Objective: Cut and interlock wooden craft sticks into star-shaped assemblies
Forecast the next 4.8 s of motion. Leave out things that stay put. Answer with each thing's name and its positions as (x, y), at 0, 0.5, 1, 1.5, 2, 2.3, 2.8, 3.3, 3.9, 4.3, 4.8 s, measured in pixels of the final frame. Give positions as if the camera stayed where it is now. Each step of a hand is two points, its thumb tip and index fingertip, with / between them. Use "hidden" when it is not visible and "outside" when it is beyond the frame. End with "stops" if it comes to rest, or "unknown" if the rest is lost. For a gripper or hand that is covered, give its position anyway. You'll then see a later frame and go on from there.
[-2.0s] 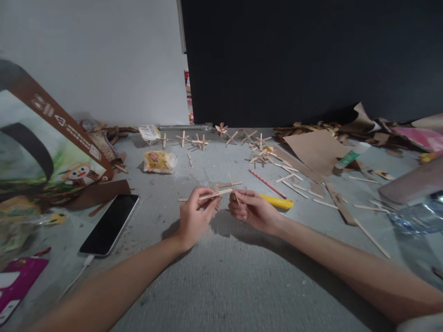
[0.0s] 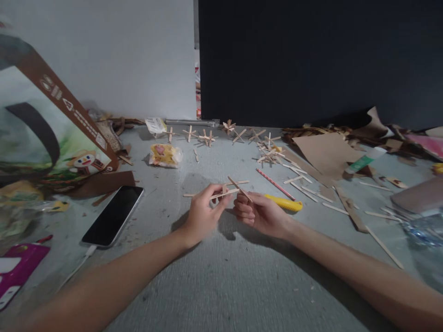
wooden craft stick: (240, 190) (238, 191) (238, 189) (237, 190) (237, 193) (240, 195) (240, 197) (239, 198) (229, 192) (231, 190) (233, 191)
left hand: (231, 196)/(228, 194) (228, 193)/(227, 194) (227, 193)/(229, 194) (228, 193)/(227, 193) (228, 192)/(227, 193) (229, 195)/(228, 196) (231, 196)/(230, 197) (234, 197)/(231, 201) (221, 182)/(228, 189) (229, 186)/(227, 192) (231, 190)/(230, 201)
right hand: (239, 194)/(250, 204) (237, 196)/(247, 208) (240, 194)/(247, 205) (239, 192)/(234, 187) (237, 194)/(235, 189) (242, 195)/(238, 193) (241, 197)/(239, 196) (241, 198)/(240, 197) (232, 197)/(230, 206) (235, 196)/(233, 202) (237, 194)/(233, 200)

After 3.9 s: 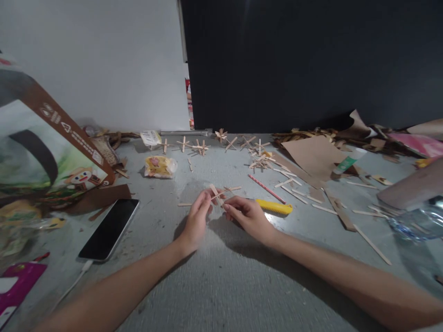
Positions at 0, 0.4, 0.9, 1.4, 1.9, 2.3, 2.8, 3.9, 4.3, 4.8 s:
wooden craft stick assembly: (216, 196) (217, 196) (218, 196) (218, 196) (218, 199) (218, 199) (220, 203) (225, 214) (221, 210) (223, 207)
wooden craft stick: (221, 200) (223, 199) (225, 199) (226, 200) (232, 192) (230, 191) (229, 192) (231, 208) (228, 206) (229, 203)
left hand: (212, 192)/(221, 197) (220, 195)/(220, 200) (223, 198)/(223, 209) (225, 200)/(224, 212) (227, 203)/(229, 205) (226, 203)/(227, 206) (227, 205)/(226, 202) (227, 202)/(226, 194) (222, 199)/(221, 192) (223, 206)/(222, 192)
right hand: (224, 205)/(223, 214) (226, 204)/(226, 210) (229, 202)/(226, 208) (229, 203)/(225, 206) (230, 201)/(225, 203) (238, 199)/(236, 194) (237, 203)/(237, 197) (236, 204)/(234, 207) (234, 205)/(232, 205) (235, 203)/(234, 202)

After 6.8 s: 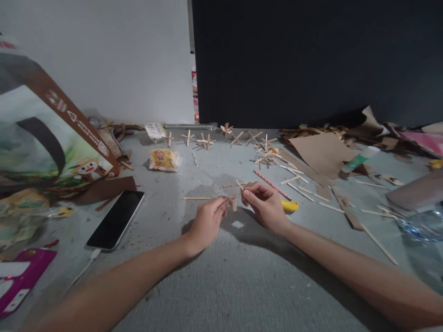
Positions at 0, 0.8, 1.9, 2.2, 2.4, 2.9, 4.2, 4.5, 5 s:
wooden craft stick: (242, 188) (243, 196) (236, 201) (236, 205) (236, 207) (236, 208) (235, 199) stops
left hand: (228, 201)/(229, 212) (230, 203)/(235, 208) (230, 200)/(231, 179) (234, 206)/(232, 178) (236, 207)/(238, 184) (236, 206)/(236, 186) (235, 198)/(230, 195) (236, 201)/(231, 196) (235, 201)/(230, 189)
right hand: (243, 193)/(245, 197) (240, 199)/(241, 194) (236, 204)/(235, 202) (236, 207)/(235, 206) (237, 209)/(236, 207) (237, 208)/(236, 207) (236, 201)/(236, 202) (235, 203)/(236, 204) (239, 204)/(237, 205)

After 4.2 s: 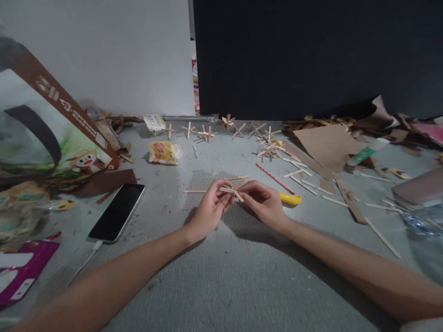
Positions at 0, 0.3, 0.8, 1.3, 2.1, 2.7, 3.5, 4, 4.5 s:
left hand: (236, 192)/(231, 188) (237, 194)/(232, 189) (237, 194)/(231, 182) (239, 195)/(232, 182) (236, 197)/(241, 192) (236, 199)/(239, 198) (233, 192)/(234, 205) (234, 192)/(235, 203) (234, 192)/(236, 193)

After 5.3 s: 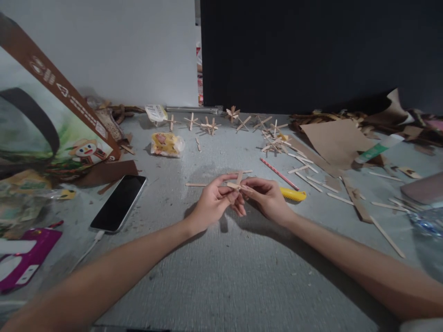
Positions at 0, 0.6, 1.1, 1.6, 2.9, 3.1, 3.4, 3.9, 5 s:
left hand: (244, 192)/(240, 178) (241, 193)/(240, 180) (242, 191)/(245, 181) (246, 191)/(248, 179) (245, 184)/(247, 195) (244, 185)/(246, 187) (246, 186)/(240, 183) (249, 189)/(240, 183) (244, 186)/(231, 187)

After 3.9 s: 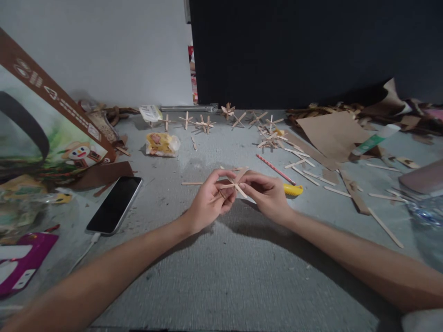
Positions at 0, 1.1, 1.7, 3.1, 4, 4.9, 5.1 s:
left hand: (241, 185)/(234, 180) (236, 182)/(225, 184) (233, 192)/(236, 190) (231, 185)/(234, 187) (240, 187)/(241, 172) (239, 188)/(237, 182) (240, 188)/(236, 180)

